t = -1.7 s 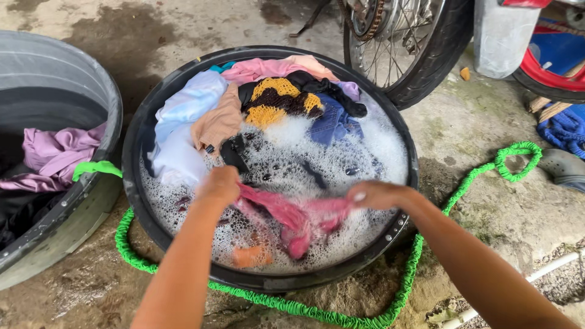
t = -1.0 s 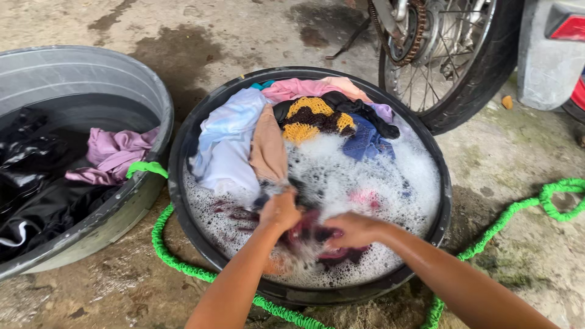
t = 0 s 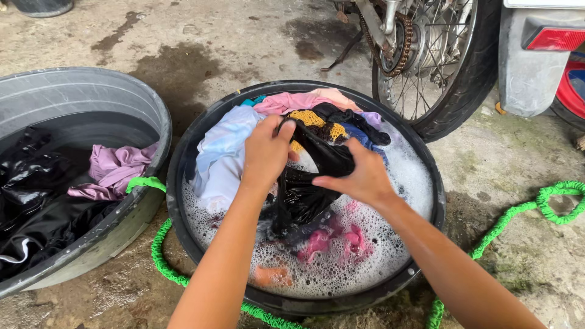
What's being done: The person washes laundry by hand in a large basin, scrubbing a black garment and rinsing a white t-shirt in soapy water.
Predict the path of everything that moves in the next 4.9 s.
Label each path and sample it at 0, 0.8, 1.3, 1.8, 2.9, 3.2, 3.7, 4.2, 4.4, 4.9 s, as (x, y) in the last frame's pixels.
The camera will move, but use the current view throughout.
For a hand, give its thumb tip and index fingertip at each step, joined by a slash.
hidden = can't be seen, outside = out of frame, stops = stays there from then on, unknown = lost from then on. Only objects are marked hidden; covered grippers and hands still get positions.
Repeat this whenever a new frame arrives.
black garment: (309, 178) (316, 196) (336, 187) (346, 174) (325, 196) (329, 193) (327, 121) (310, 211) (307, 209) (307, 199)
left hand: (291, 122)/(285, 123) (331, 167)/(349, 149) (322, 218)/(317, 203) (314, 149)/(307, 159) (307, 208)/(268, 178) (323, 153)/(294, 113) (214, 82)/(191, 13) (263, 199)/(273, 203) (282, 221)/(287, 192) (275, 214)/(276, 199)
right hand: (325, 179)/(339, 159) (338, 159)/(330, 165) (430, 118)/(424, 133) (520, 93)/(510, 108) (347, 221)/(358, 166) (361, 189)/(358, 188) (464, 75)/(475, 63) (353, 203)/(345, 172) (339, 222)/(327, 188) (346, 212)/(335, 185)

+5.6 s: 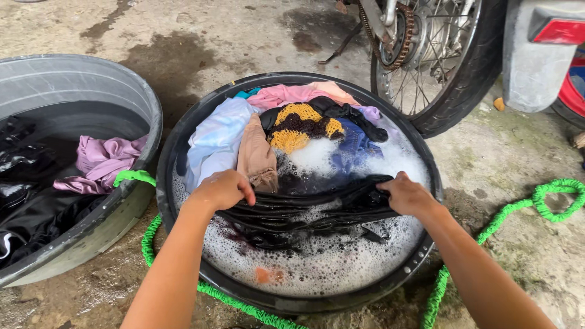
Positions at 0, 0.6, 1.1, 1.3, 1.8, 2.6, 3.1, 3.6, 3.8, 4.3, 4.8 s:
black garment: (306, 212) (327, 177) (315, 207) (312, 210) (311, 202) (326, 179) (322, 177) (338, 155) (328, 165) (307, 205) (314, 204)
left hand: (241, 196)/(249, 199) (230, 211)/(239, 136) (273, 246)/(293, 185) (270, 229)/(282, 194) (268, 232)/(277, 203) (312, 130)/(305, 104) (335, 120)/(335, 112) (216, 24)/(238, 41) (195, 60)/(210, 87) (283, 203)/(281, 192) (276, 212)/(279, 184)
right hand: (392, 201)/(378, 189) (427, 180)/(425, 144) (357, 225)/(342, 185) (354, 224)/(338, 193) (359, 213)/(355, 181) (380, 101)/(372, 73) (339, 196)/(351, 166) (387, 128)/(401, 116) (391, 132)/(403, 117) (317, 209)/(312, 184) (324, 218)/(324, 194)

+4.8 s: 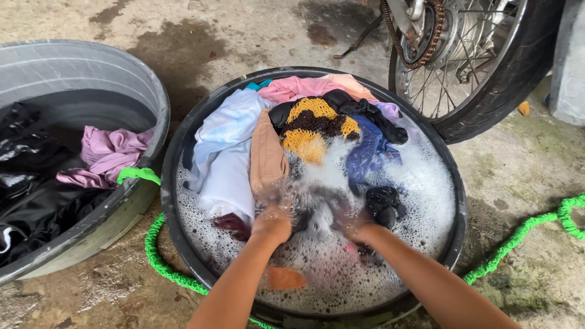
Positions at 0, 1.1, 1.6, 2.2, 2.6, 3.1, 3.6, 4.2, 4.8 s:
black garment: (324, 210) (327, 168) (312, 219) (318, 216) (315, 204) (325, 147) (331, 207) (329, 220) (348, 157)
left hand: (283, 218)/(288, 188) (226, 66)/(201, 82) (289, 188)/(282, 187) (285, 231)/(277, 203) (332, 153)/(323, 146) (278, 122)/(278, 105) (292, 217)/(284, 184) (311, 231)/(303, 210) (366, 197)/(305, 153)
right hand: (334, 225)/(334, 198) (458, 92)/(448, 101) (344, 206)/(342, 193) (333, 250)/(329, 215) (331, 232)/(346, 175) (366, 164)/(373, 137) (368, 199)/(356, 171) (356, 226)/(340, 195) (369, 156)/(367, 115)

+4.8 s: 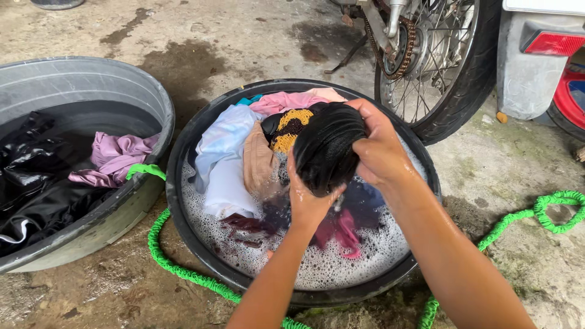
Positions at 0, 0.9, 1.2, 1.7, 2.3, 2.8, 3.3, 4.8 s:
black garment: (327, 148) (327, 169) (343, 166) (348, 194) (349, 180) (335, 209) (331, 181) (334, 217)
left hand: (345, 184)/(292, 146) (302, 174)/(298, 156) (321, 192)/(305, 167) (319, 174)/(345, 168) (326, 186)/(334, 171) (319, 207)/(324, 202) (296, 172)/(312, 165) (360, 280)/(373, 263)
right hand: (345, 147)/(341, 111) (355, 177)/(334, 167) (382, 149)/(374, 135) (380, 187)/(352, 188) (376, 156)/(356, 153) (339, 188)/(328, 187) (361, 198)/(349, 151) (308, 204)/(314, 219)

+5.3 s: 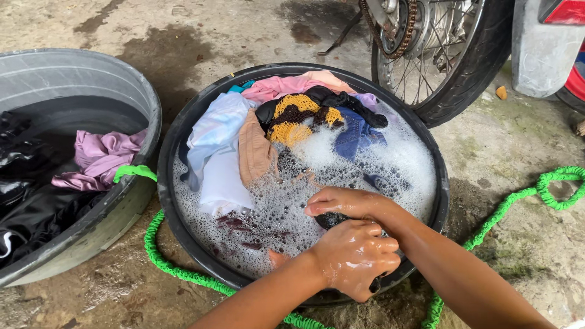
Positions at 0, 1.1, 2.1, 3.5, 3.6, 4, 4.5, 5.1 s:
black garment: (336, 221) (335, 167) (175, 128) (101, 151) stops
white printed t-shirt: (223, 183) (223, 183) (223, 183) (223, 183) (223, 183) (223, 183) (231, 168) (243, 182)
left hand: (362, 282)/(374, 271) (318, 158)/(308, 151) (130, 125)/(152, 120) (262, 191)/(255, 170) (281, 189)/(257, 162) (296, 206)/(271, 168) (262, 181)/(260, 175) (256, 158)/(255, 167)
right hand: (312, 212)/(327, 212) (361, 119)/(336, 140) (209, 115)/(213, 109) (348, 188)/(352, 167) (347, 188)/(351, 161) (340, 180)/(345, 146) (335, 195)/(336, 163) (332, 195)/(340, 176)

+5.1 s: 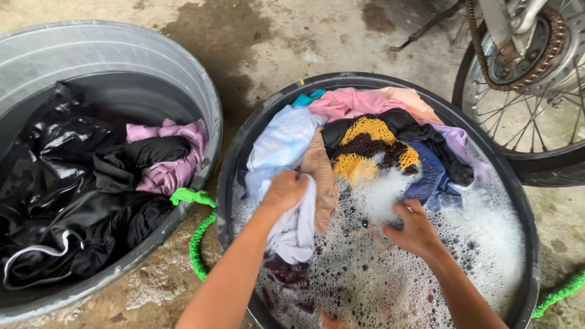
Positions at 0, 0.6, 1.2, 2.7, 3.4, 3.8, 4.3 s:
white printed t-shirt: (292, 218) (328, 209) (363, 205) (366, 219) (348, 214) (342, 215) (382, 202)
left hand: (304, 176)/(300, 183) (346, 159)/(353, 153) (286, 171)/(279, 173) (366, 203)/(362, 184) (298, 201)/(313, 179) (301, 182)/(288, 162) (299, 207)/(324, 162)
right hand: (385, 229)/(397, 206) (339, 227)/(337, 224) (469, 162)/(457, 163) (379, 229)/(394, 209) (393, 179)/(380, 177) (376, 230)/(376, 189) (438, 213)/(450, 152)

